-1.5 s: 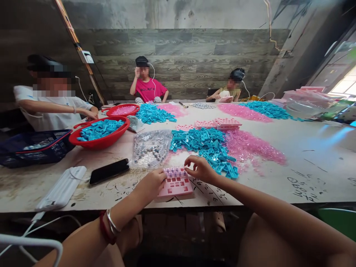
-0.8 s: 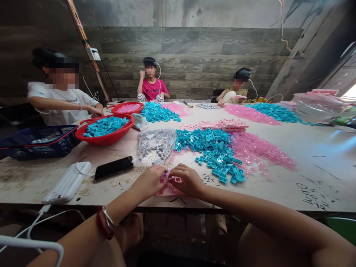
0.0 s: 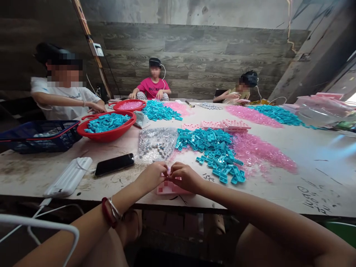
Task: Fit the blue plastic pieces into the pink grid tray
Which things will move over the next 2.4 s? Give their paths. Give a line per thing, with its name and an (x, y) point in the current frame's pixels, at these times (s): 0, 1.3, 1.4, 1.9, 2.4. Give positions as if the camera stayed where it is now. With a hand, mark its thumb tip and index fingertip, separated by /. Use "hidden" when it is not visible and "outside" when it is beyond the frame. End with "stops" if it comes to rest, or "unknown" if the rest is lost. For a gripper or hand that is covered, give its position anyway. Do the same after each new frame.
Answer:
pink grid tray: (171, 184) (173, 191) (172, 191) (172, 190) (174, 188)
left hand: (168, 177)/(168, 180) (166, 183)/(168, 180) (166, 183)/(168, 181) (167, 179)/(168, 179) (171, 176)/(172, 170)

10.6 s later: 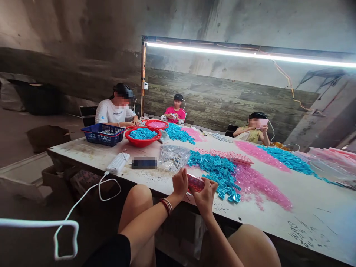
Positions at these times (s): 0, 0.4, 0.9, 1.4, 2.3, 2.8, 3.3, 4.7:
pink grid tray: (194, 184) (192, 184) (190, 184) (192, 181) (193, 182) (192, 182) (192, 182) (189, 190)
left hand: (184, 170)/(187, 176) (181, 169)/(185, 174) (179, 169)/(182, 173) (181, 169)/(183, 173) (181, 169)/(184, 173) (181, 169)/(184, 174) (181, 169)/(185, 174) (175, 168)/(174, 166)
right hand: (191, 185)/(201, 178) (190, 184)/(199, 177) (192, 187)/(196, 177) (190, 184)/(196, 175) (189, 184)/(197, 175) (189, 183)/(198, 175) (188, 183)/(198, 175) (191, 173)/(189, 171)

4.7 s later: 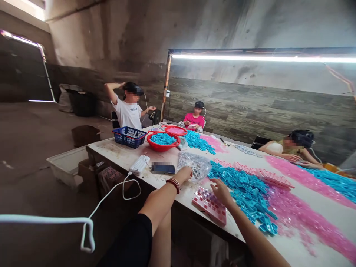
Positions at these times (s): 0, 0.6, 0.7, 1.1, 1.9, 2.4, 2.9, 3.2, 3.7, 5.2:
left hand: (195, 178)/(193, 175) (204, 191)/(208, 190) (206, 192)/(210, 192) (208, 198)/(211, 202) (210, 197)/(208, 198) (211, 196)/(210, 197) (211, 195)/(209, 196) (210, 196)/(209, 196) (206, 197)/(211, 194) (210, 200)/(209, 200)
right hand: (212, 186)/(210, 183) (214, 187)/(209, 185) (217, 190)/(212, 186) (224, 206)/(217, 202) (221, 210)/(219, 207) (221, 210)/(220, 208) (221, 210)/(220, 208) (221, 209)/(220, 209) (222, 208)/(221, 206) (211, 202)/(209, 202)

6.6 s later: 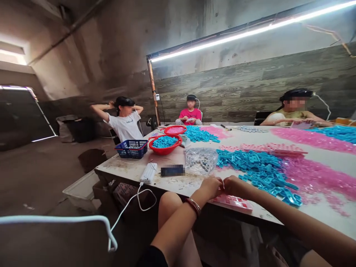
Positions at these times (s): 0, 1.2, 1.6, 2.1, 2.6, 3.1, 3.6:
pink grid tray: (231, 201) (237, 201) (237, 202) (236, 205) (234, 206) (228, 192) (226, 188)
left hand: (224, 192)/(224, 192) (232, 201)/(231, 182) (234, 203)/(235, 181) (237, 205)/(229, 194) (237, 207)/(231, 194) (223, 190)/(217, 181) (203, 169)/(206, 167)
right hand: (223, 191)/(230, 197) (233, 198)/(228, 183) (232, 198)/(233, 193) (230, 201)/(233, 196) (230, 203)/(233, 198) (232, 177)/(228, 174) (225, 172)/(220, 174)

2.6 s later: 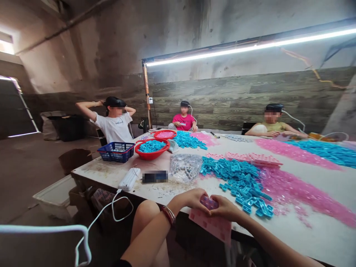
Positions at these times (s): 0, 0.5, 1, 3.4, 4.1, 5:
pink grid tray: (210, 217) (207, 202) (205, 198) (205, 198) (205, 198) (201, 198)
left hand: (211, 219)/(208, 204) (201, 199)/(197, 190) (186, 176)/(189, 175) (201, 196)/(203, 193) (201, 196)/(203, 195) (199, 197)/(201, 196)
right hand: (206, 214)/(211, 208) (211, 187)/(208, 183) (206, 180)/(201, 182) unknown

